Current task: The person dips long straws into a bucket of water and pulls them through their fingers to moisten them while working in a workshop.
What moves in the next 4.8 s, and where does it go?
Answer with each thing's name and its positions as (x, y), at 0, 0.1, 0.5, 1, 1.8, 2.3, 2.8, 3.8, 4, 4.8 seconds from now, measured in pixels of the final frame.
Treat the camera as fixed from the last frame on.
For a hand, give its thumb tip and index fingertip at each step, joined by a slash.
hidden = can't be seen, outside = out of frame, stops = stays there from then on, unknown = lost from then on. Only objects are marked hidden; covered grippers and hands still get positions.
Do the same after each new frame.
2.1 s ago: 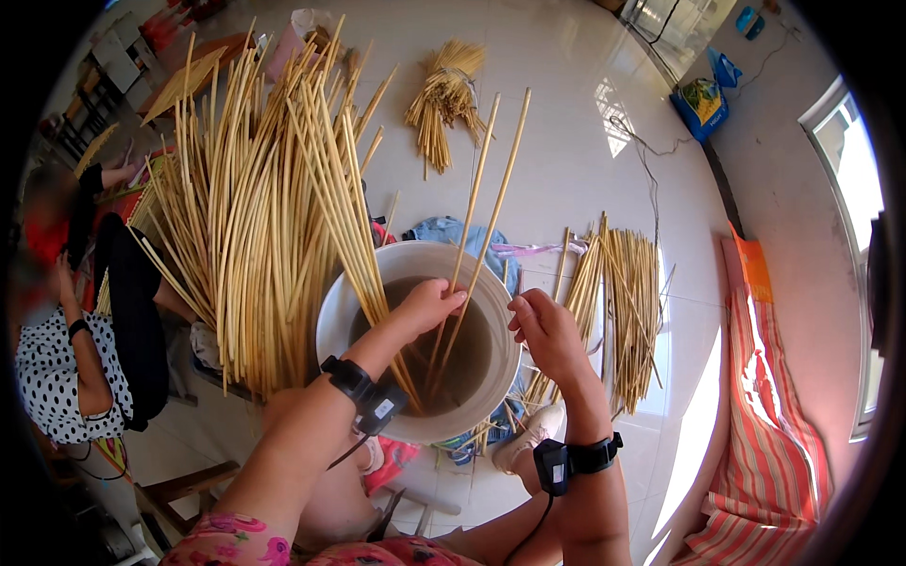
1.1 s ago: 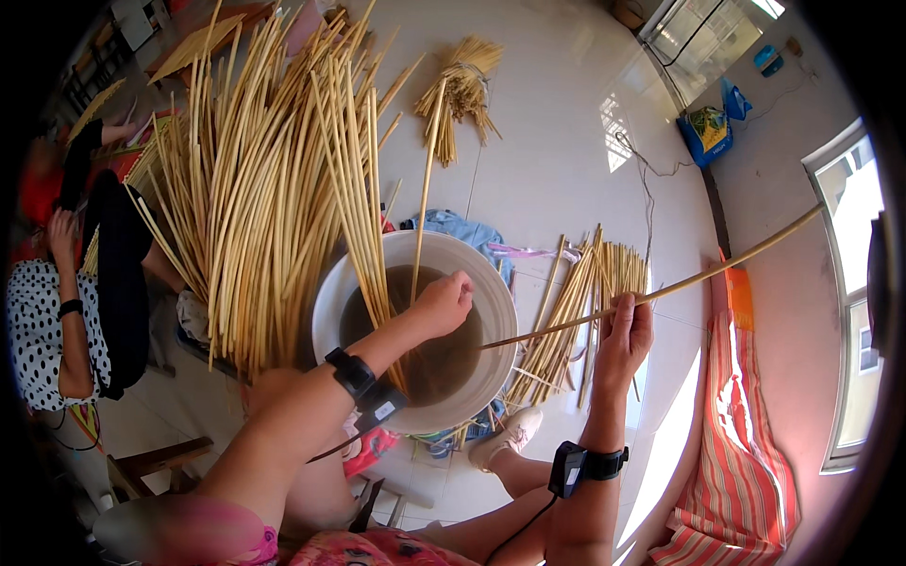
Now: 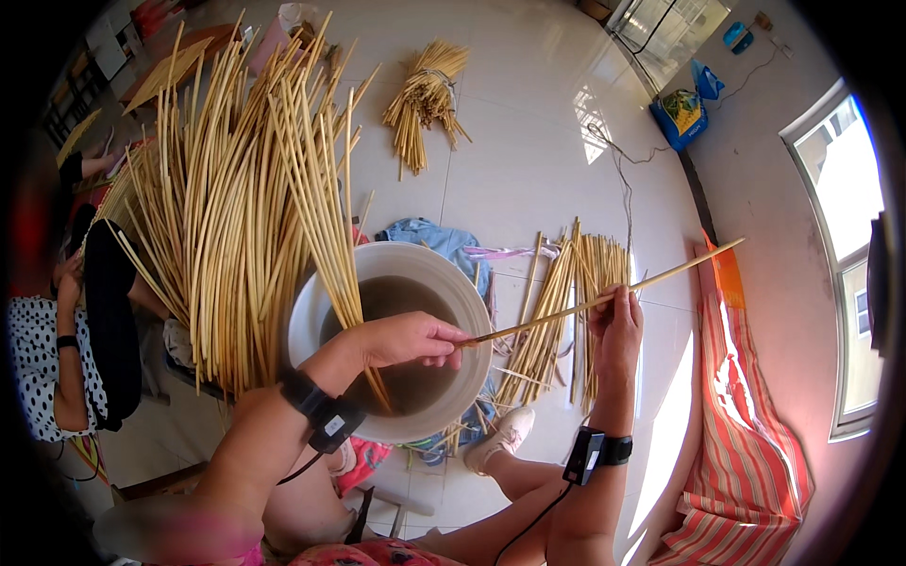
long yellow straw: (606, 297) (609, 294) (612, 289) (554, 287) (619, 294) (612, 302) (625, 291) (632, 293) (634, 295) (572, 289)
left hand: (457, 346)/(470, 351) (462, 341)/(465, 352) (471, 332)/(463, 352) (504, 330)/(500, 355) (478, 341)/(462, 365) (474, 355)/(497, 355) (465, 342)/(473, 355) (465, 345)/(469, 358) (451, 322)/(461, 319) (460, 330)/(467, 329)
right hand: (626, 285)/(608, 293) (621, 285)/(603, 293) (608, 285)/(588, 295) (531, 293)/(521, 313) (616, 278)/(607, 298) (632, 280)/(619, 299) (619, 280)/(604, 298) (612, 282)/(602, 300) (605, 285)/(595, 297) (491, 323)/(490, 323)

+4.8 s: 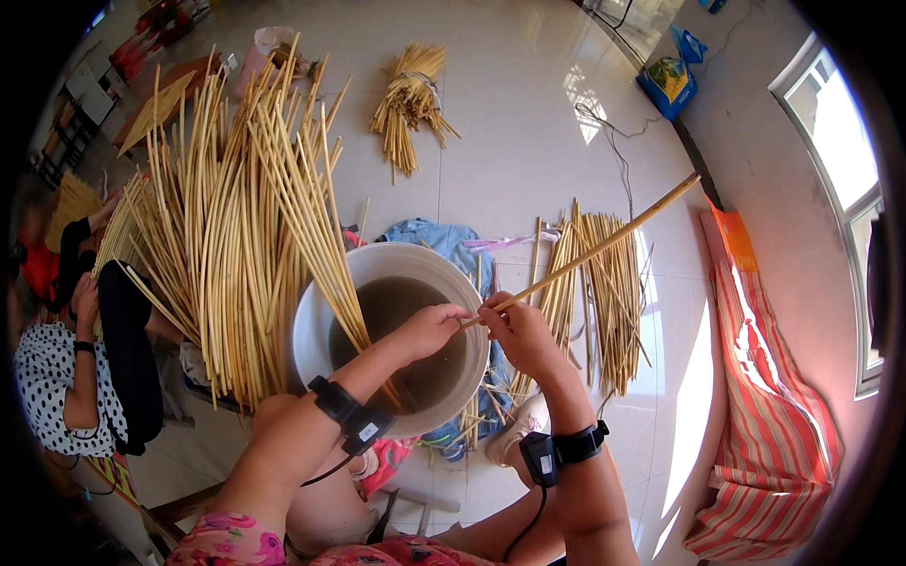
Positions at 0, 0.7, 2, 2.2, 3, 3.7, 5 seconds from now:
long yellow straw: (566, 269) (525, 291) (541, 304) (501, 316) (489, 306) (502, 311) (508, 313)
left hand: (460, 323)/(468, 321) (422, 318)/(415, 314) (408, 343)/(409, 326) (443, 342)/(448, 331) (434, 303)/(433, 291) (487, 310)/(485, 320) (511, 311)/(520, 324)
right hand: (487, 312)/(487, 312) (549, 272)/(539, 276) (584, 284)/(570, 291) (508, 309)/(500, 311) (566, 277)/(560, 278) (557, 289)/(549, 283) (538, 305)/(527, 292)

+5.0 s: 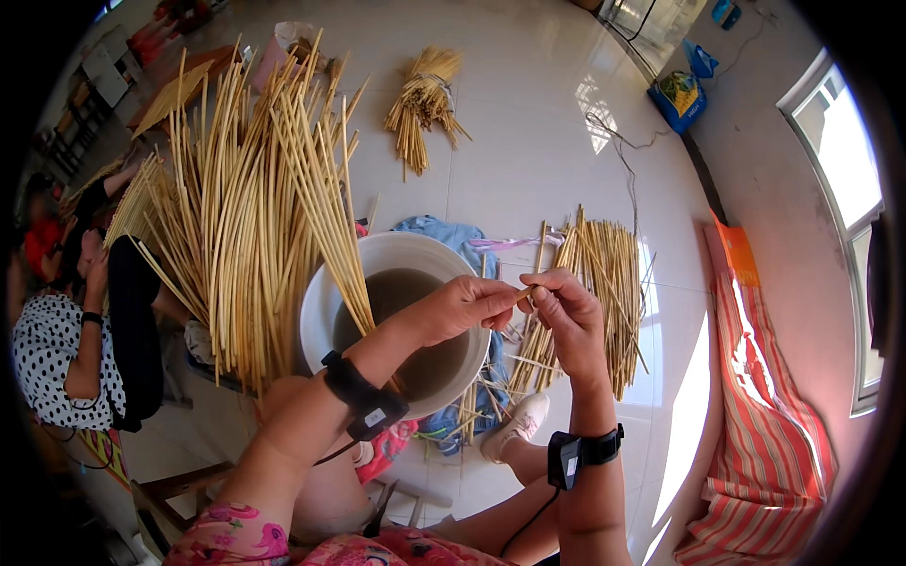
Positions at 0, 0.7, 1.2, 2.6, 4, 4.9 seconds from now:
long yellow straw: (510, 301) (507, 292) (514, 283) (489, 309) (499, 306) (565, 302)
left hand: (512, 300)/(520, 314) (510, 291)/(524, 297) (521, 284)/(521, 298) (471, 322)/(467, 312) (478, 321)/(478, 319) (407, 328)/(411, 308)
right hand: (538, 294)/(529, 282) (535, 283)/(529, 276) (534, 280)/(532, 285) (553, 280)/(554, 287) (526, 286)/(516, 293) (647, 283)/(624, 290)

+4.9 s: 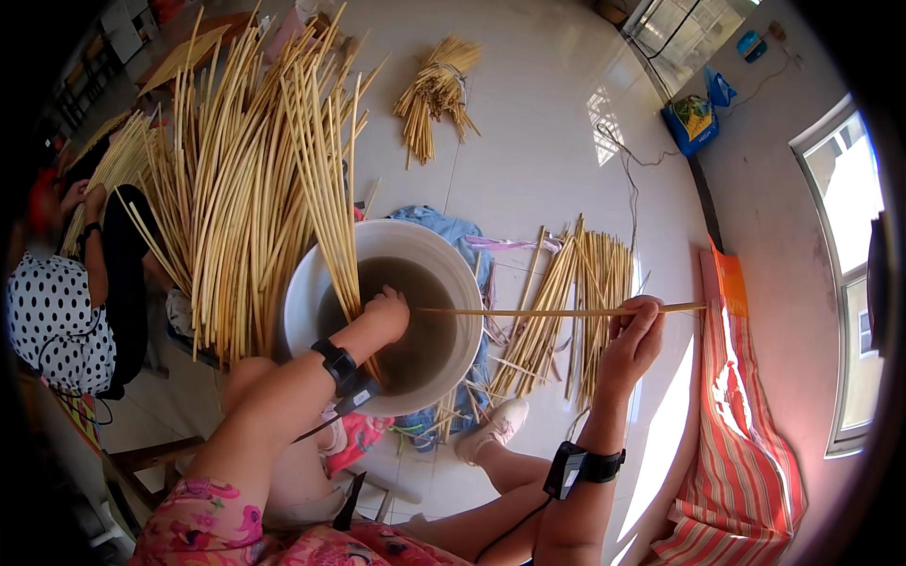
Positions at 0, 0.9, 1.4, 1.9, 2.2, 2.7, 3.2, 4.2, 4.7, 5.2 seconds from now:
long yellow straw: (563, 313) (554, 297) (552, 288) (602, 322) (608, 319) (527, 302) (597, 316) (387, 57) (207, 145) (220, 121)
left hand: (394, 320)/(399, 299) (405, 312)/(400, 291) (441, 331)/(443, 327) (452, 321)/(441, 326) (462, 307)/(435, 312) (471, 309)/(459, 306) (443, 305)/(443, 299) (309, 174)/(305, 180) (196, 243)/(192, 244) (195, 222)/(197, 231)
right hand: (649, 304)/(624, 308) (524, 299)/(517, 305) (546, 285)/(530, 294) (695, 318)/(677, 319) (691, 314)/(675, 321) (629, 286)/(612, 302) (692, 314)/(673, 325) (682, 298)/(658, 287) (674, 289)/(646, 284) (673, 289)/(645, 284)

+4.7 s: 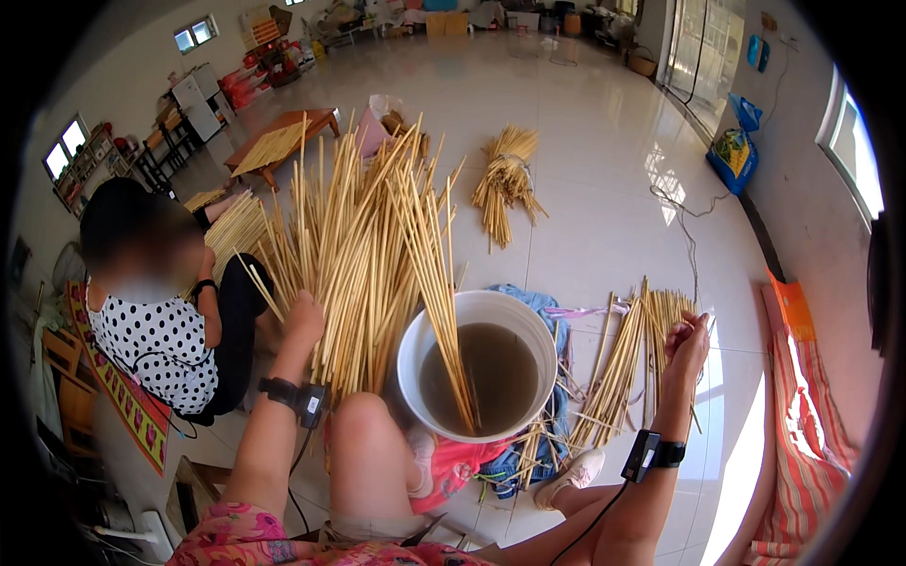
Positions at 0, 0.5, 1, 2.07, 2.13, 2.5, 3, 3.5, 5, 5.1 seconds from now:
long yellow straw: (326, 226) (336, 209) (325, 239) hidden hidden hidden hidden hidden hidden hidden
small bunch of long straws: (433, 290) (433, 290) (433, 290) (457, 292) (462, 292) (479, 284) (492, 281) (469, 280) (473, 271) (473, 271)
long yellow straw: hidden hidden hidden hidden hidden hidden (511, 288) (587, 292) (601, 310) (617, 306)
left hand: (316, 303)/(311, 304) (316, 286)/(316, 294) (324, 298)/(311, 296) (450, 316)/(447, 315) (454, 315)/(449, 313) (481, 316)/(476, 312) (491, 320)/(492, 313) (483, 302)/(474, 296) (543, 353)/(537, 367) (542, 357)/(533, 369)
right hand: (708, 313)/(685, 314) (707, 313)/(684, 315) (704, 311)/(680, 314) (685, 304)/(660, 311) (680, 304)/(656, 310) (557, 324)/(551, 334) (499, 324)/(505, 322) (573, 302)/(574, 306) (578, 321)/(575, 329) (606, 312)/(599, 322)

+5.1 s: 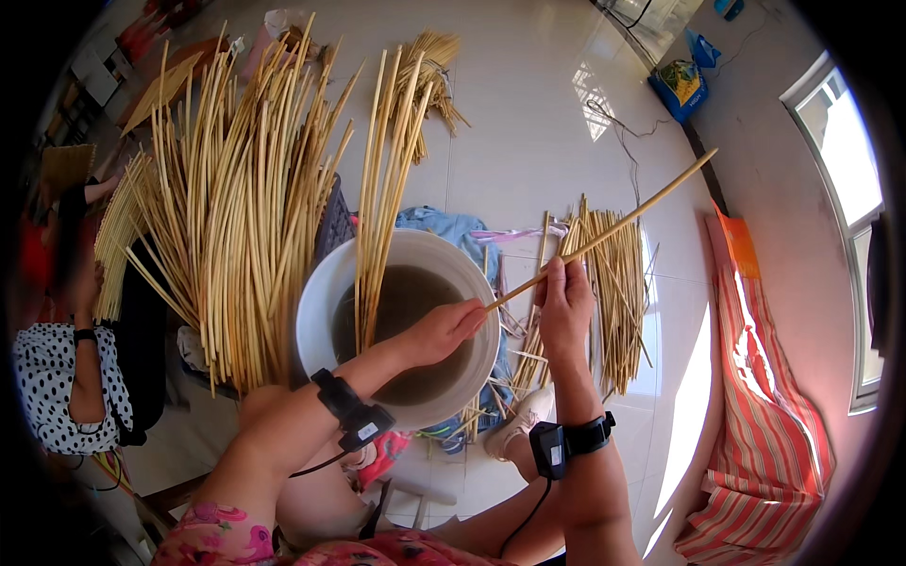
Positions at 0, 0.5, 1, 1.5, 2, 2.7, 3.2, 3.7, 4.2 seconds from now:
long yellow straw: (580, 252) (617, 257) (561, 287) (588, 261) (610, 252) (617, 251) (614, 249) (590, 262) (569, 252)
left hand: (483, 316)/(473, 330) (482, 320)/(476, 343) (487, 332)/(509, 325) (484, 316)/(486, 322) (476, 315)/(482, 321) (471, 314)/(484, 305) (467, 311)/(475, 314) (440, 298)/(442, 288) (429, 330)/(432, 328)
right hand: (566, 259)/(557, 271) (610, 254)/(598, 271) (599, 258)/(587, 273) (573, 263)/(560, 277) (572, 264)/(560, 277) (575, 263)/(559, 271) (570, 268)/(551, 270) (570, 269)/(558, 276) (534, 284)/(525, 284)

